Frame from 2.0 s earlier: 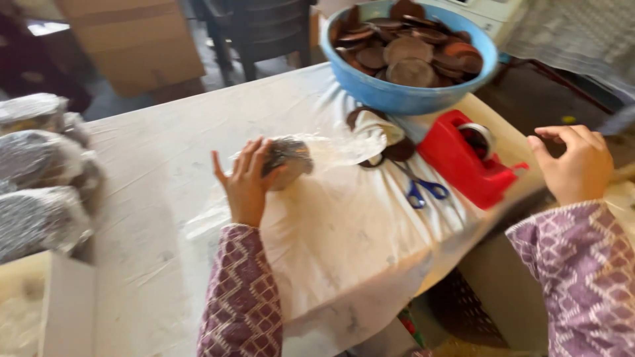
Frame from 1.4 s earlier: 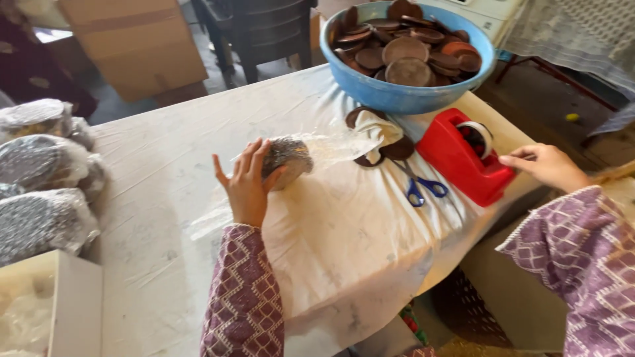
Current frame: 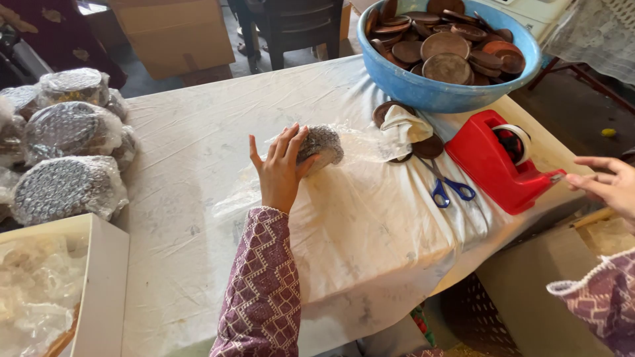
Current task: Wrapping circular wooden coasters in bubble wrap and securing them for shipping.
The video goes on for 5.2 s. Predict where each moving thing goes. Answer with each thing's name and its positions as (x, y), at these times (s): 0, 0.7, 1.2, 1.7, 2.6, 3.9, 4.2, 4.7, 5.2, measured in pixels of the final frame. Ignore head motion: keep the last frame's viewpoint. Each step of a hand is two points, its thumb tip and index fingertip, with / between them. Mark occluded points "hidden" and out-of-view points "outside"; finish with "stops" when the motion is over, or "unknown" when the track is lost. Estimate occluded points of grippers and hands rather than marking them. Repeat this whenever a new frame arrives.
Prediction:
left hand: (317, 156)/(304, 128) (315, 156)/(302, 129) (316, 156)/(303, 129) (319, 158)/(308, 131) (332, 165)/(330, 139) (332, 166)/(320, 138) stops
right hand: (570, 180)/(579, 165) (559, 195)/(574, 202) (545, 199)/(563, 201) (553, 171)/(573, 170) (332, 125)/(343, 118) (327, 138)/(345, 130) (327, 137)/(346, 134) (333, 140)/(345, 138) (341, 154)/(348, 141)

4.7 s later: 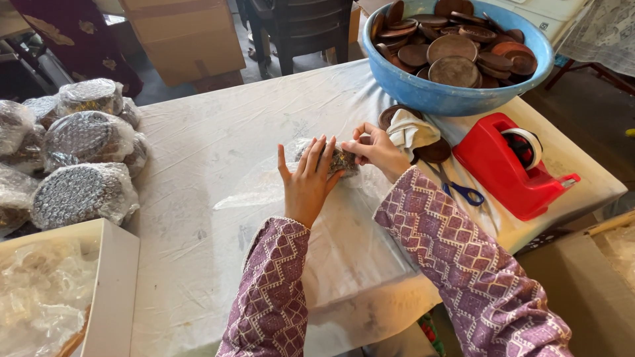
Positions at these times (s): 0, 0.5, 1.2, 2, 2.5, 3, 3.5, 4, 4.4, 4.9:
bubble-wrapped stack of wooden coasters: (330, 160) (330, 159) (329, 158) (323, 165) stops
left hand: (343, 171)/(333, 139) (343, 170)/(332, 137) (343, 173)/(332, 139) (309, 157)/(295, 130) (270, 189)/(257, 165) (243, 163)/(216, 144) (322, 195)/(304, 141) (331, 200)/(323, 147) (327, 190)/(324, 151) (330, 188)/(320, 145)
right hand: (344, 144)/(356, 142) (352, 158)/(359, 145) (349, 170)/(351, 154) (347, 169)/(344, 147) (348, 171)/(344, 150) (348, 171)/(344, 149) (348, 184)/(345, 149) (349, 183)/(343, 152) (348, 178)/(341, 152) (348, 174)/(344, 157)

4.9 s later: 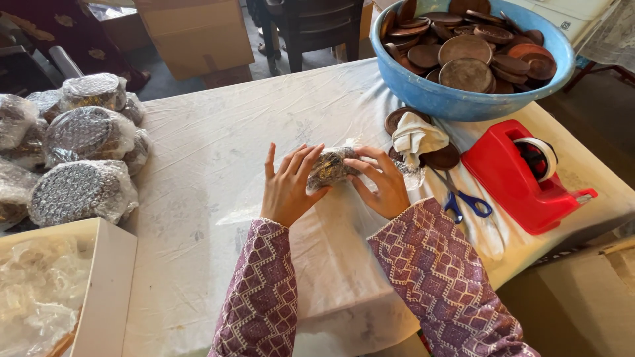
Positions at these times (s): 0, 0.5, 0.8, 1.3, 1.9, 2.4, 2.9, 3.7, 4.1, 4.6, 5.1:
bubble-wrapped stack of wooden coasters: (328, 168) (336, 167) (339, 167) (340, 160) (316, 170) (319, 171) stops
left hand: (332, 189)/(322, 146) (349, 183)/(338, 138) (343, 183)/(344, 139) (337, 161)/(329, 147) (299, 162)/(305, 169) (295, 166)/(268, 160) (290, 158)/(279, 154) (300, 125)/(286, 128) (279, 176)/(309, 161) (298, 187)/(317, 161) (288, 186)/(294, 152)
right hand: (350, 176)/(347, 159) (352, 177)/(348, 160) (356, 181)/(350, 158) (356, 179)/(357, 154) (366, 158)/(376, 142) (366, 160)/(358, 161) (358, 168)/(357, 156) (351, 223)/(340, 165) (353, 171)/(353, 155) (361, 177)/(352, 148) (371, 175)/(345, 157)

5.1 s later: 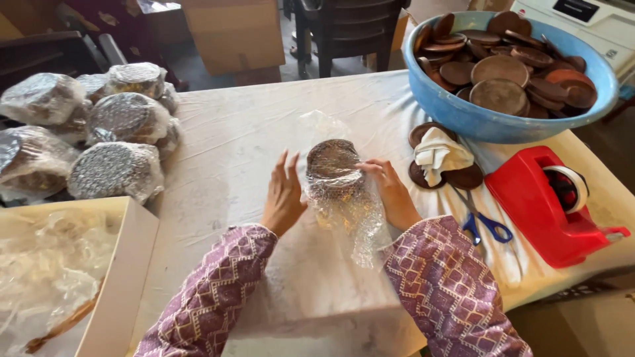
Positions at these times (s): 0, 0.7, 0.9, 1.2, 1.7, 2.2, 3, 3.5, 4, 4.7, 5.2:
bubble-wrapped stack of wooden coasters: (334, 174) (339, 168) (340, 167) (329, 157) (322, 191) (311, 167) (317, 166) (324, 157) stops
left hand: (300, 189)/(310, 156) (323, 169)/(319, 168) (334, 162)/(312, 158) (325, 149)/(292, 133) (330, 218)/(349, 204) (293, 187)/(319, 180) (298, 169)/(263, 170) (311, 151)/(297, 135) (327, 195)/(311, 137) (309, 201)/(299, 173) (294, 214)/(288, 190)
right hand: (384, 187)/(359, 166) (367, 178)/(362, 167) (370, 176)/(364, 166) (373, 174)/(362, 160) (378, 167)/(375, 161) (388, 171)/(391, 165) (355, 162)/(370, 130) (363, 159)/(361, 143) (360, 175)/(357, 159) (369, 160)/(375, 147) (391, 160)/(398, 144)

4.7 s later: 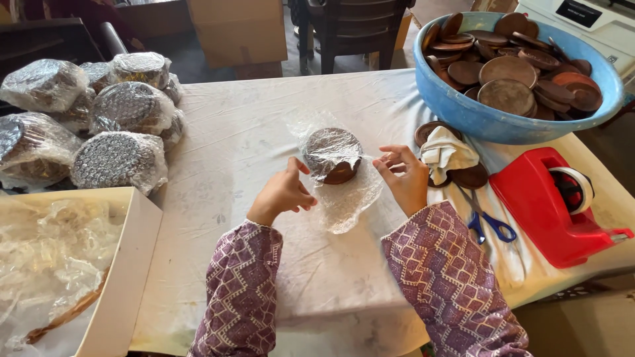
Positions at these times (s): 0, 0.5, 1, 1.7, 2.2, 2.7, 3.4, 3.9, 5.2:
blue-handled scissors: (478, 213) (478, 213) (473, 221) (487, 230) (493, 231) (394, 257) (332, 248) (326, 226) (325, 225)
left hand: (312, 200)/(303, 172) (296, 212)/(291, 188) (294, 209)/(292, 194) (302, 211)/(300, 213) (302, 210)/(301, 213) (300, 207)/(299, 211) (299, 199)/(301, 207) (302, 201)/(303, 209) (295, 191)/(298, 202)
right hand: (375, 161)/(381, 148) (397, 161)/(405, 145) (474, 245)/(476, 228) (479, 254)/(514, 251) (495, 257)/(527, 255) (409, 279)/(387, 275) (344, 250)/(338, 280) (330, 226)/(334, 253) (330, 234)/(335, 242)

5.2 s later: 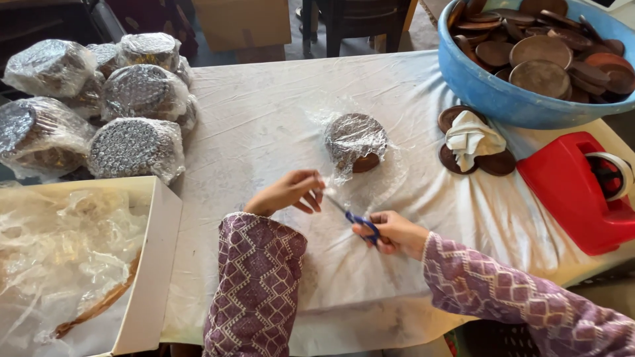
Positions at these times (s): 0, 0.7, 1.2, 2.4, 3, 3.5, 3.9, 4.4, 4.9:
blue-handled scissors: (351, 216) (445, 150) (365, 202) (443, 134) (422, 176) (416, 198) (417, 192) stops
left hand: (321, 182)/(323, 193) (317, 155)/(325, 155) (334, 172)/(338, 167) (380, 180)/(368, 172) (375, 170)/(367, 171) (372, 170)/(360, 166) stops
right hand: (359, 225)/(363, 234) (411, 172)/(442, 149) (387, 187)/(377, 173) (420, 150)/(424, 129) (442, 183)/(425, 191) (447, 200)/(426, 217) (446, 191)/(436, 208) (432, 190)/(425, 200) (425, 201)/(425, 204)

